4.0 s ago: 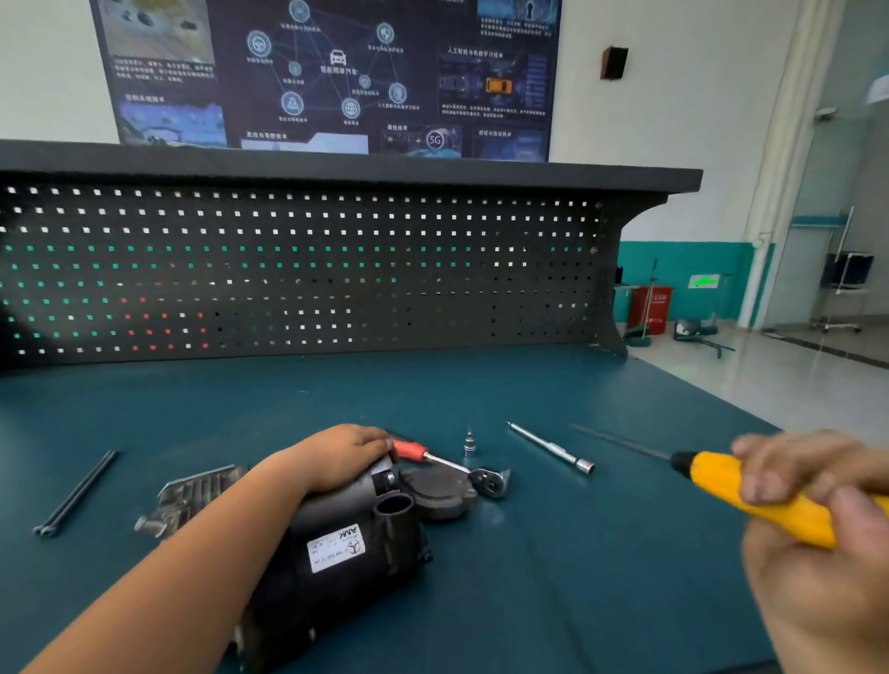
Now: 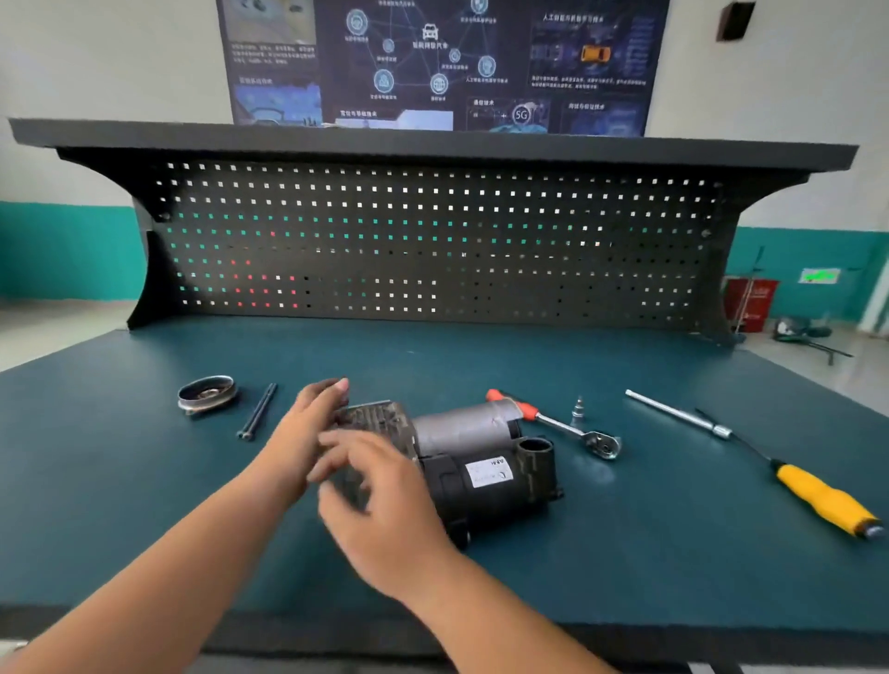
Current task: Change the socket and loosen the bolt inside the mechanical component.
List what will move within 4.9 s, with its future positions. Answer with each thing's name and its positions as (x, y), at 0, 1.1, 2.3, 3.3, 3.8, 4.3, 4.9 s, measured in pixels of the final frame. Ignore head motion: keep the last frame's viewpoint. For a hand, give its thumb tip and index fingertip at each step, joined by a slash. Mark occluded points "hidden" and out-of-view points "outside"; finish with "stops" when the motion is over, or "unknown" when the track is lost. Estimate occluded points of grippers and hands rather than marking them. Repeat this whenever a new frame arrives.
black and silver compressor assembly: (456, 466) (432, 466) (436, 480) (486, 431) (440, 406) (441, 404) (447, 397)
left hand: (350, 387)/(347, 382) (359, 427)/(319, 410) (382, 432)/(386, 408) (452, 359)/(428, 336) (432, 375)/(461, 390) (403, 377)/(416, 369) (488, 395)/(438, 348)
right hand: (340, 478)/(326, 470) (501, 417)/(511, 394) (435, 454)/(467, 454) (506, 426)/(501, 443) (458, 396)/(459, 380) (476, 388)/(469, 373) (502, 386)/(482, 377)

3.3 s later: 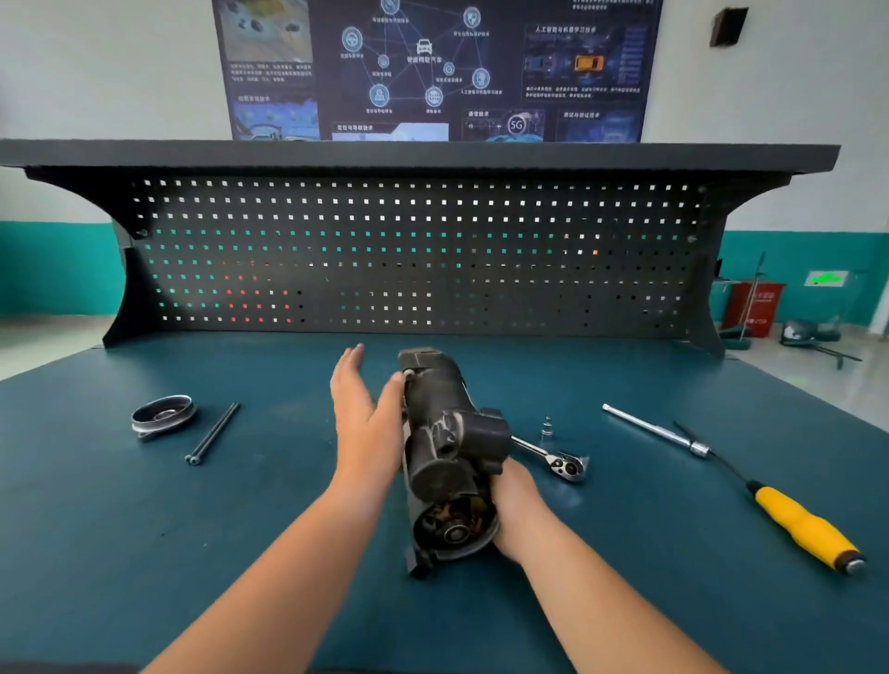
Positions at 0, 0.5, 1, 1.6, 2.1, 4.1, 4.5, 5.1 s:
black and silver compressor assembly: (447, 452) (403, 424) stops
chrome extension bar: (656, 429) (656, 429) (656, 429) (656, 429) (656, 429) (656, 429) (656, 429) (626, 466)
left hand: (394, 378)/(374, 353) (383, 394)/(412, 410) (351, 397)/(367, 388) (418, 420)/(369, 369) (512, 569)/(547, 544) unknown
right hand: (461, 448)/(449, 467) (413, 416)/(417, 398) (430, 407)/(424, 390) (446, 407)/(430, 396) (552, 471)/(531, 439) unknown

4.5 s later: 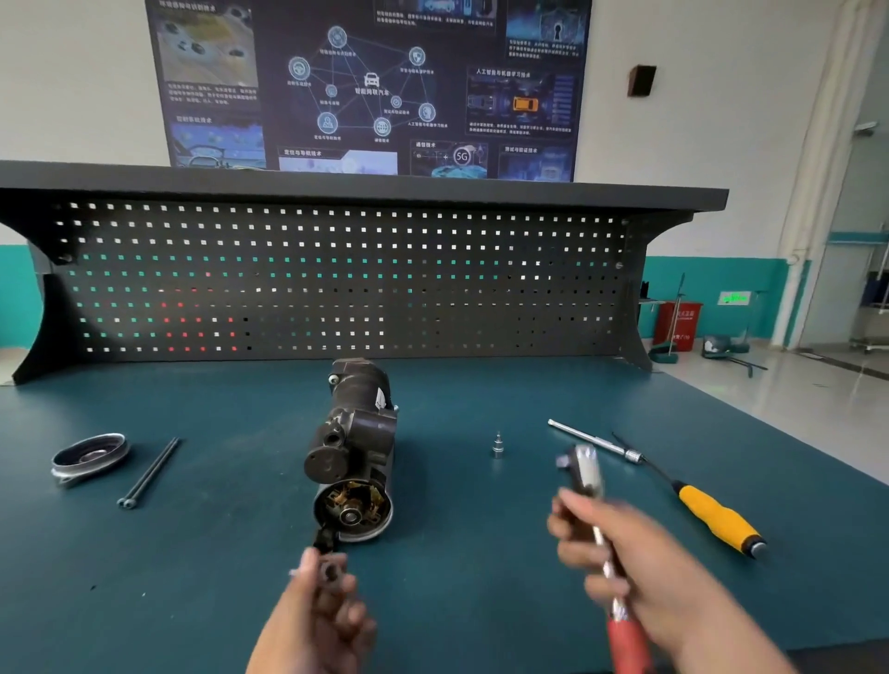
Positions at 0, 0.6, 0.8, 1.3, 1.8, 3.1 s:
red-handled ratchet wrench: hidden hidden hidden (613, 594) hidden outside
chrome extension bar: (593, 439) (569, 476) (558, 491) (526, 539) (472, 643) (343, 667)
chrome bit socket: hidden hidden hidden (378, 548) (347, 597) (163, 606)

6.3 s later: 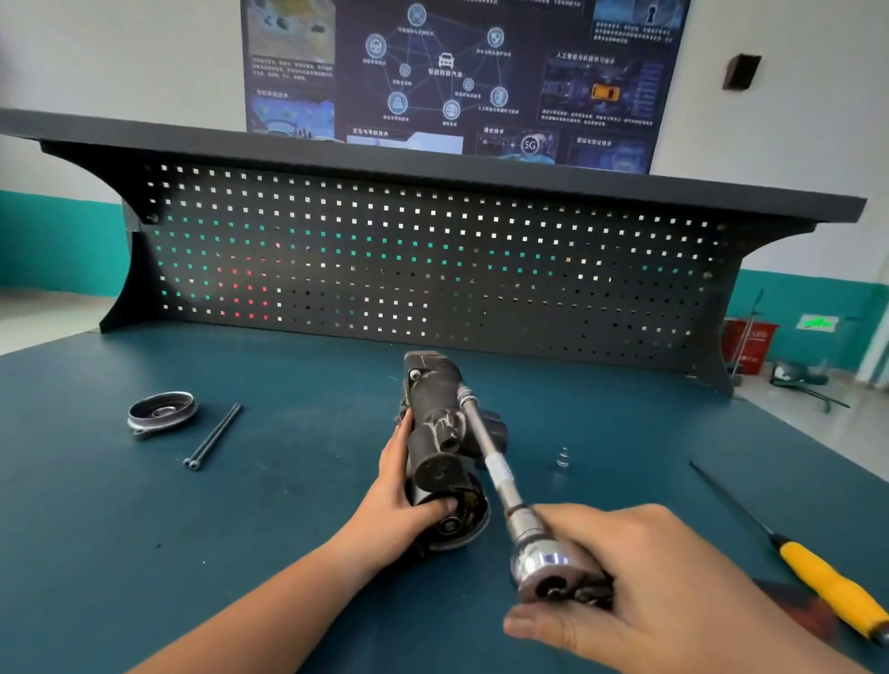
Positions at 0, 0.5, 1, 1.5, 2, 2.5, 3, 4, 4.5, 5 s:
black and silver compressor assembly: (442, 442) (475, 473) (462, 466) (462, 466) (462, 466) (462, 466) (462, 466) (462, 466) (477, 477) (484, 488)
red-handled ratchet wrench: (604, 591) (662, 601) (721, 612) (684, 643) outside hidden hidden (569, 641) (609, 640) (623, 619)
chrome extension bar: (499, 470) (479, 486) (462, 502) (446, 495) (459, 479) hidden hidden (449, 481) (500, 484) (506, 487)
chrome bit socket: (465, 396) (450, 405) (436, 413) (432, 411) (433, 408) hidden hidden (417, 413) hidden hidden
left hand: (463, 508)/(415, 410) (490, 558)/(438, 435) (401, 498)/(419, 480) (515, 531)/(460, 573) (502, 488)/(499, 536) unknown

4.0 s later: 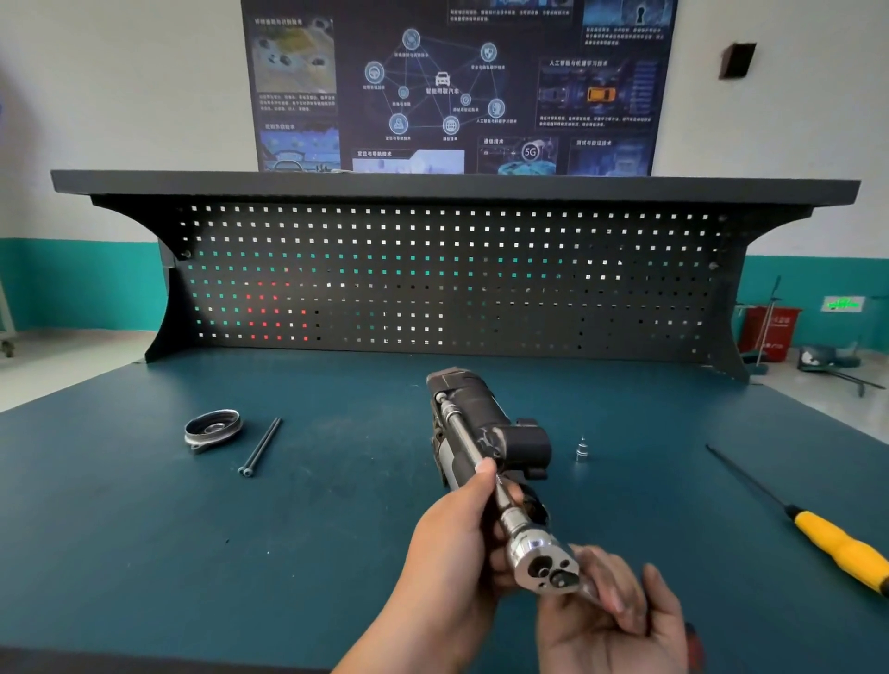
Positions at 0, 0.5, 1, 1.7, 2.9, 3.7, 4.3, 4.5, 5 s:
black and silver compressor assembly: (483, 439) (501, 458) (509, 472) (517, 455) (508, 447) (499, 453) (489, 439) (487, 437) (486, 410)
red-handled ratchet wrench: (590, 591) (627, 593) (637, 571) (687, 436) (688, 547) (645, 409) (601, 382) (598, 372) (568, 353)
chrome extension bar: (478, 461) (522, 466) (527, 467) (529, 483) (508, 481) (542, 479) (505, 446) (510, 444) (502, 409)
chrome bit socket: (446, 406) hidden hidden hidden (478, 405) (497, 406) (476, 388) (480, 386) (483, 362)
left hand: (506, 462)/(527, 506) (525, 376)/(537, 381) (539, 421)/(534, 436) (510, 392)/(509, 402) (537, 507)/(565, 517) (541, 550)/(460, 445) (531, 523)/(481, 444) (520, 518)/(473, 434) (513, 477)/(464, 411)
right hand: (642, 519)/(653, 580) (745, 536)/(772, 593) (676, 487)/(701, 529) (644, 416)/(673, 463) (679, 477)/(692, 538) (609, 336)/(631, 406) (561, 326)/(590, 402) (565, 318)/(593, 392) (530, 302)/(562, 368)

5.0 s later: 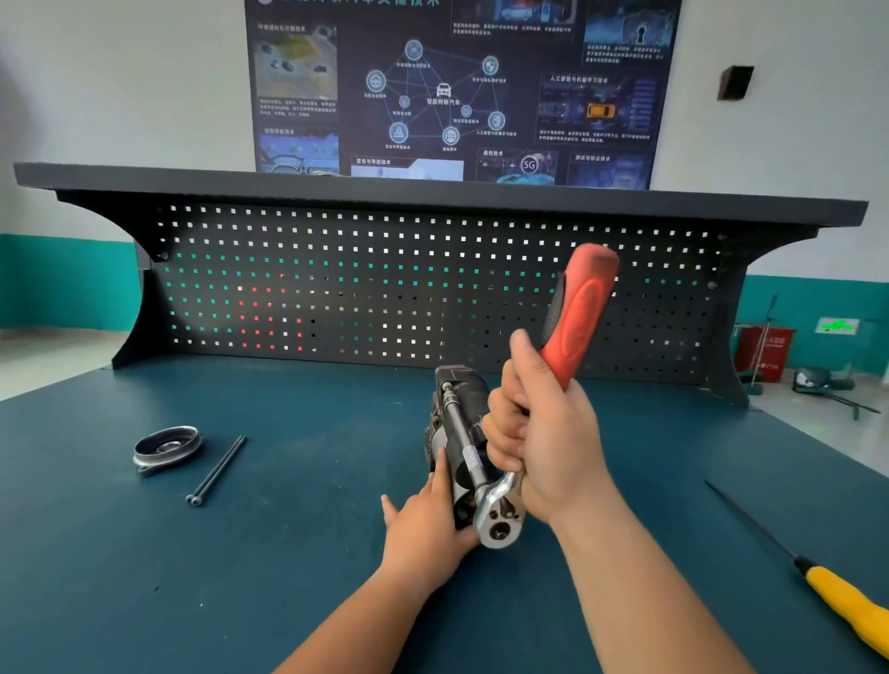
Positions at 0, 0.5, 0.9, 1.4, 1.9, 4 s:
black and silver compressor assembly: (465, 438) (467, 424) (470, 425) (473, 415) (478, 402) (478, 402)
red-handled ratchet wrench: (550, 389) (545, 396) (552, 394) (554, 381) (572, 386) (549, 388)
chrome extension bar: (469, 454) (468, 434) (471, 436) (483, 421) stops
chrome bit socket: (449, 396) (452, 380) (454, 380) (465, 371) stops
left hand: (492, 515)/(441, 438) (453, 453)/(450, 465) (487, 480)/(450, 445) (507, 456)/(470, 419) (498, 448)/(494, 478) (501, 453)/(500, 461)
right hand: (506, 326)/(543, 406) (513, 352)/(534, 414) (519, 348)/(541, 410) (515, 329)/(547, 391) (547, 346)/(552, 395) (519, 380)/(500, 397)

